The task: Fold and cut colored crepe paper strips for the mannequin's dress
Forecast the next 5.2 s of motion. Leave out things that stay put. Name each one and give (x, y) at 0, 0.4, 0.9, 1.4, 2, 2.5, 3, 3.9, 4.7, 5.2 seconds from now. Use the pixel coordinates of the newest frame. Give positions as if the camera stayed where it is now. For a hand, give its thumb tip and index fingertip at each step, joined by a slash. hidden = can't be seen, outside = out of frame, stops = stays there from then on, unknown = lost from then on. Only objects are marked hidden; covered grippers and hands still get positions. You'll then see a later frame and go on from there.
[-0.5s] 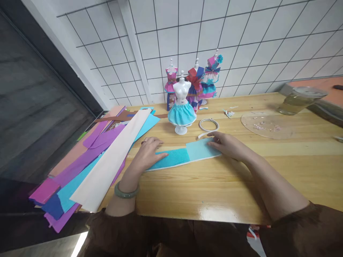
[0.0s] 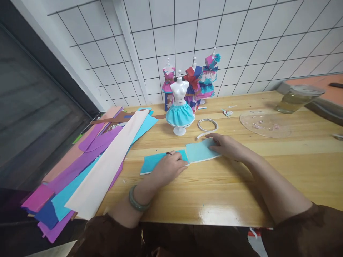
right hand: (211, 147)/(205, 138) (210, 147)/(202, 139) (210, 147)/(202, 139) (209, 147)/(202, 140) (209, 147)/(202, 139) (203, 146)/(197, 140) (195, 160)/(189, 160) (194, 161)/(192, 165) stops

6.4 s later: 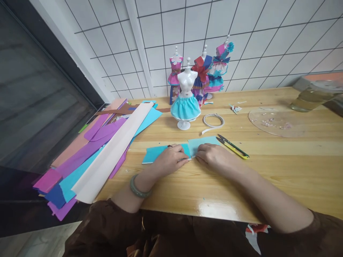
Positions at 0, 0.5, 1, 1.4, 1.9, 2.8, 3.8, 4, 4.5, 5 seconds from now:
right hand: (199, 156)/(201, 161) (198, 156)/(198, 159) (199, 155)/(199, 159) (198, 156)/(199, 159) (199, 153)/(200, 157) (199, 155)/(196, 157) (198, 154)/(195, 154) (198, 155)/(195, 156) (198, 156)/(194, 158) (198, 159)/(191, 161)

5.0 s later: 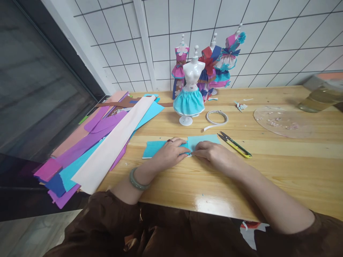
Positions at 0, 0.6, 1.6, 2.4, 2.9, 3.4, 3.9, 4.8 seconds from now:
left hand: (188, 155)/(190, 154) (187, 155)/(189, 154) (187, 155)/(189, 152) (189, 157)/(191, 152) (189, 151)/(191, 153) (190, 155)/(191, 152) (189, 155)/(191, 150) (190, 154)/(191, 146)
right hand: (198, 155)/(191, 157) (199, 158)/(193, 161) (200, 157)/(192, 159) (199, 159)/(194, 162) stops

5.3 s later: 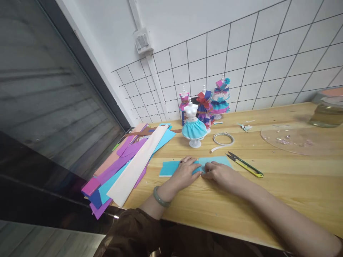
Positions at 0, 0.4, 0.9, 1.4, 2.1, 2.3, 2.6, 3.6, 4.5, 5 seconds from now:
narrow purple crepe paper strip: (130, 148) (130, 148) (129, 149) (150, 140) (197, 154) (191, 146) (186, 145) (191, 154) (191, 153) (159, 151)
left hand: (202, 174)/(202, 166) (167, 148)/(164, 144) (124, 152)/(120, 151) (145, 142)/(147, 139) (189, 145)/(188, 140) (184, 146)/(183, 139) (177, 146)/(177, 142) (161, 142)/(161, 141) (159, 144)/(157, 142) (144, 143)/(143, 143)
right hand: (210, 176)/(208, 182) (208, 177)/(208, 185) (207, 176)/(206, 183) (204, 170)/(196, 163) (205, 167)/(197, 161) (207, 163)/(201, 161) (209, 159)/(204, 159) (217, 158)/(213, 159) (216, 156)/(216, 160) (214, 160)/(210, 156)

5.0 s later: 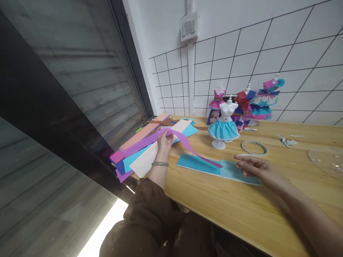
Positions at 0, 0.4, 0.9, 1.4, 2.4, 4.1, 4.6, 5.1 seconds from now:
two-tone blue crepe paper strip: (216, 169) (216, 169) (216, 169) (216, 169) (216, 169) (219, 168) (218, 163) (230, 156)
narrow purple crepe paper strip: (183, 141) (162, 139) (158, 152) stops
wide purple crepe paper strip: (138, 146) (138, 146) (138, 146) (148, 136) (221, 152) (290, 156) (288, 156) (278, 165)
left hand: (168, 131)/(167, 131) (143, 127)/(142, 126) (137, 143)/(136, 142) (134, 138)/(134, 138) (234, 170)/(236, 170) (219, 165)/(221, 161) (219, 157)/(223, 153) (232, 143)/(230, 136)
right hand: (240, 163)/(235, 159) (235, 167)/(229, 164) (232, 169)/(225, 166) (229, 170)/(223, 167) (216, 196)/(215, 162) (292, 147)/(292, 146) (290, 147)/(291, 146) unknown

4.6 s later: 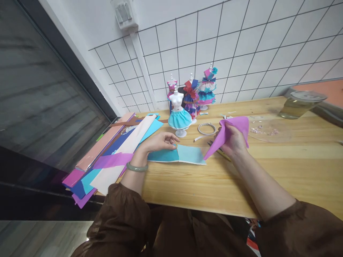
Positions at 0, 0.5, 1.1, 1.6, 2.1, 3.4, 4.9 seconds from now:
two-tone blue crepe paper strip: (176, 153) (183, 145) (183, 150) (184, 153) (177, 153) (178, 155) (180, 160)
wide purple crepe paper strip: (225, 131) (219, 141) (211, 154) (209, 159) (208, 158) (209, 159) (210, 167)
left hand: (176, 148)/(180, 143) (183, 132)/(182, 126) (181, 132)/(179, 129) (178, 134)/(175, 132) (176, 142)/(172, 139) (173, 147)/(170, 134) (181, 154)/(178, 139)

